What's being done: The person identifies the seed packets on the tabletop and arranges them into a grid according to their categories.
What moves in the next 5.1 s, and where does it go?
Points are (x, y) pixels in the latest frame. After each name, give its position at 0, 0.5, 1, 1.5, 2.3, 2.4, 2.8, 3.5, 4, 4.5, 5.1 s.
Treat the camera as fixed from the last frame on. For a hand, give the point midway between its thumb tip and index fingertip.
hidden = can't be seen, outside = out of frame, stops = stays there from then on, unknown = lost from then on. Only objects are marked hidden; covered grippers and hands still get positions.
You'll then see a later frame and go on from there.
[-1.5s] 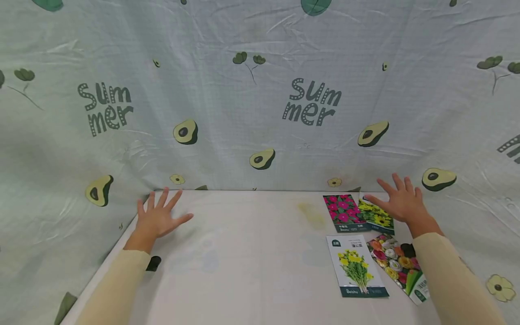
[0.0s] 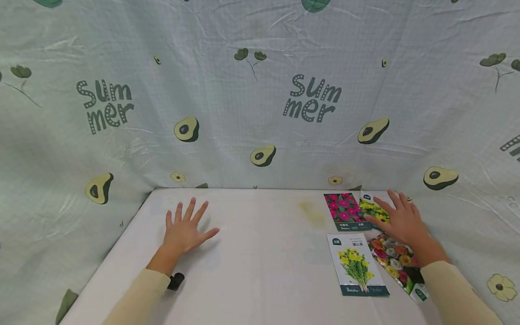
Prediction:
left hand: (209, 216) (221, 223) (236, 230) (254, 236) (284, 246) unknown
right hand: (368, 209) (368, 218) (368, 227) (370, 234) (374, 244) (373, 245) (374, 248) (380, 251) (381, 254) (378, 255) (376, 255)

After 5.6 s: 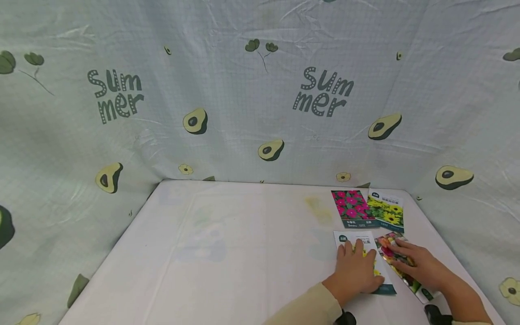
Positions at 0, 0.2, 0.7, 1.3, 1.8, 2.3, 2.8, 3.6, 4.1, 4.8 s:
white seed packet with yellow dandelions: (364, 261) (363, 261) (362, 261) (360, 261) (357, 261) (354, 261) (354, 261) (350, 261) (348, 262) (343, 262)

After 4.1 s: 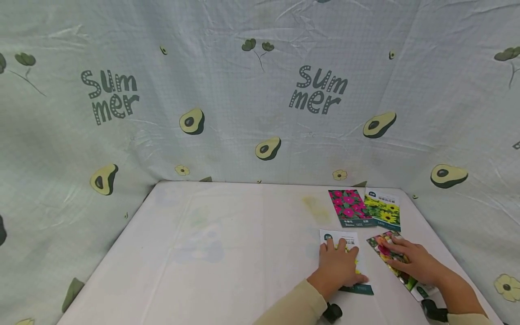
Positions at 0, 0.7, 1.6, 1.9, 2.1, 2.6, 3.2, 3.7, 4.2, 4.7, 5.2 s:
white seed packet with yellow dandelions: (345, 261) (341, 261) (336, 261) (334, 261) (332, 261) (329, 261) (324, 261) (318, 261) (314, 261) (310, 261) (307, 261)
left hand: (362, 266) (359, 266) (353, 266) (350, 266) (349, 267) (345, 266) (339, 266) (333, 267) (329, 267) (325, 266) (322, 266)

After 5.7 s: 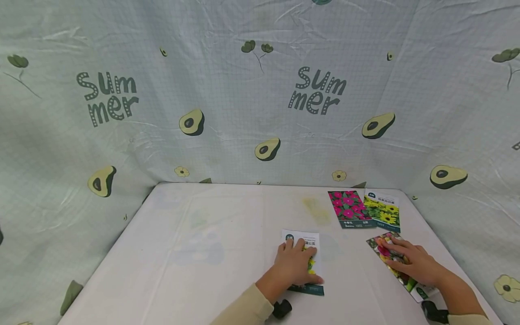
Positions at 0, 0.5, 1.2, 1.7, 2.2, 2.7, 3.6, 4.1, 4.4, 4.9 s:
white seed packet with yellow dandelions: (301, 262) (295, 262) (288, 262) (283, 262) (278, 262) (274, 262) (268, 262) (264, 262) (262, 261) (259, 261)
left hand: (317, 266) (310, 266) (304, 266) (298, 267) (293, 265) (288, 265) (283, 265) (280, 265) unknown

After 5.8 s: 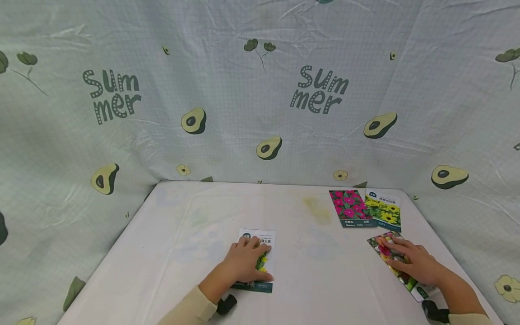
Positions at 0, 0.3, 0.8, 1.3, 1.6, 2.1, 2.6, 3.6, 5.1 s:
seed packet with multicolored flowers: (402, 264) (402, 264) (402, 264) (402, 263) (402, 263) (400, 263) (397, 263) (394, 263) (384, 264)
right hand: (382, 251) (382, 251) (382, 251) (382, 251) (381, 251) (378, 250) (375, 250) (371, 253) (361, 254)

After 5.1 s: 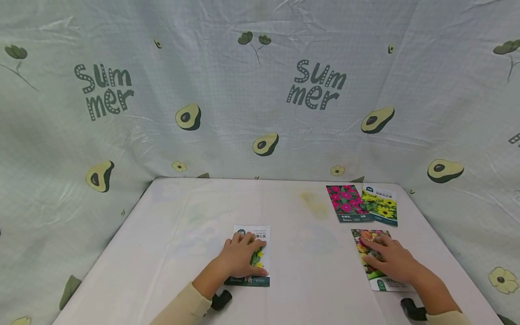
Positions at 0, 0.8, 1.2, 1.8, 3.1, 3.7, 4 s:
seed packet with multicolored flowers: (381, 259) (373, 258) (368, 258) (364, 256) (354, 256) (353, 256) (350, 255)
right hand: (358, 249) (350, 249) (346, 249) (343, 249) (332, 247) stops

